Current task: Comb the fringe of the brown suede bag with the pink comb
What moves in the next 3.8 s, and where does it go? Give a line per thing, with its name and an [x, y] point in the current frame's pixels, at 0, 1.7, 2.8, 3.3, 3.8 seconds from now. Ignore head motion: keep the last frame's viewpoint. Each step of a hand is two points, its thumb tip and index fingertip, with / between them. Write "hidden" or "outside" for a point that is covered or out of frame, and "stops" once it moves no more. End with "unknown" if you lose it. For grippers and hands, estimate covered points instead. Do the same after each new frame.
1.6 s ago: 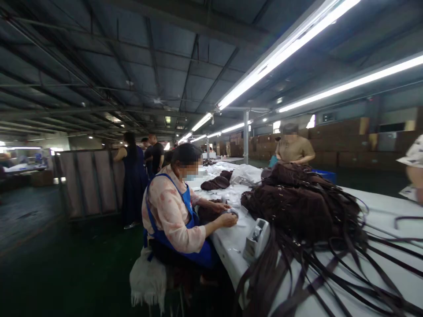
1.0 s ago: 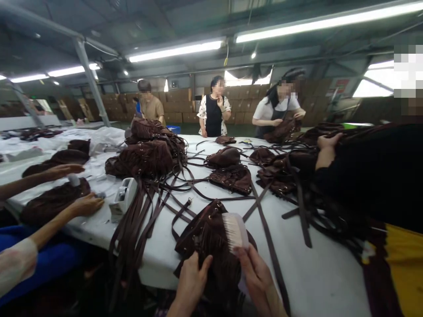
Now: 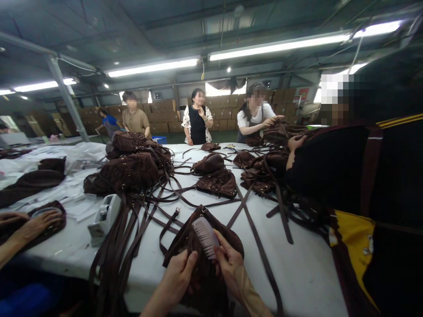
pink comb: [207, 239] [209, 255] [215, 241] [209, 219] hidden
brown suede fringed bag: [197, 247] [196, 239] [195, 237] [192, 237] [184, 244]
left hand: [197, 249]/[197, 263] [196, 214]/[197, 219] [195, 262]/[195, 266] [186, 229]/[191, 233] [201, 224]/[209, 220]
right hand: [212, 247]/[210, 234] [217, 259]/[216, 246] [221, 243]/[223, 234] [215, 223]/[213, 212] unknown

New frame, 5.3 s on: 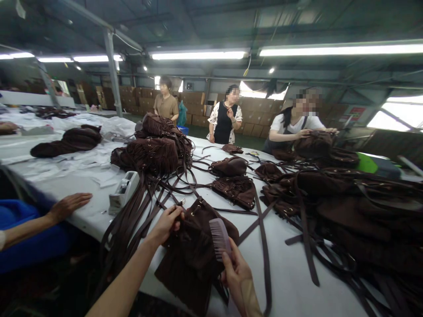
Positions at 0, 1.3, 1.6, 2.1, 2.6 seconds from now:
pink comb: [221, 240] [214, 252] [203, 252] hidden hidden
left hand: [182, 207]/[180, 214] [189, 270]/[204, 262] [193, 271]/[207, 266] [210, 252]/[217, 256] [220, 231]/[224, 213]
right hand: [224, 249]/[228, 237] [226, 260]/[221, 241] [217, 279]/[213, 247] [208, 263]/[204, 258] [219, 258]/[217, 268]

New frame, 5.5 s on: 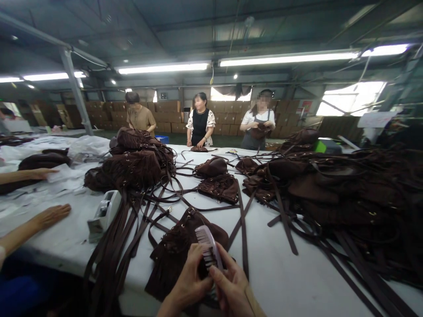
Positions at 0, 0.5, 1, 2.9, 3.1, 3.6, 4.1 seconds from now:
pink comb: [209, 248] hidden hidden [195, 233] [214, 231] [216, 259] [231, 276]
brown suede fringed bag: [185, 246] [190, 249] [192, 252] [182, 246] [194, 252] [189, 247] [193, 248]
left hand: [210, 270]/[210, 249] [221, 243]/[221, 251] [224, 246]/[224, 247] [218, 247]/[229, 246] [201, 230]/[199, 208] [214, 233]/[215, 237] [221, 237]/[221, 241]

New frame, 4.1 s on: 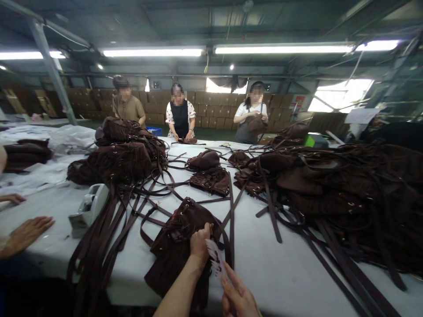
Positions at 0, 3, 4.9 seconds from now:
brown suede fringed bag: [182, 238] [174, 230] [171, 226]
left hand: [210, 226]/[210, 230] [204, 217]/[203, 226] [192, 244]/[202, 225]

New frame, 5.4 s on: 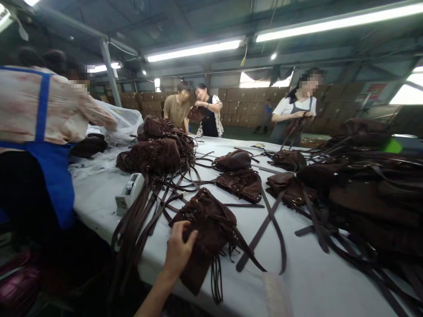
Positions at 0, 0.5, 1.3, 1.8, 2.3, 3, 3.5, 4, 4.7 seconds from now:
pink comb: hidden [214, 248] [226, 264] [235, 277] [223, 260] [226, 265] [189, 249] [193, 250] [198, 252]
brown suede fringed bag: [205, 227] [214, 226] [214, 228] [214, 229] [212, 231] [212, 231] [212, 230] [209, 234] [212, 238]
left hand: [193, 230]/[190, 223] [194, 244]/[187, 231] unknown

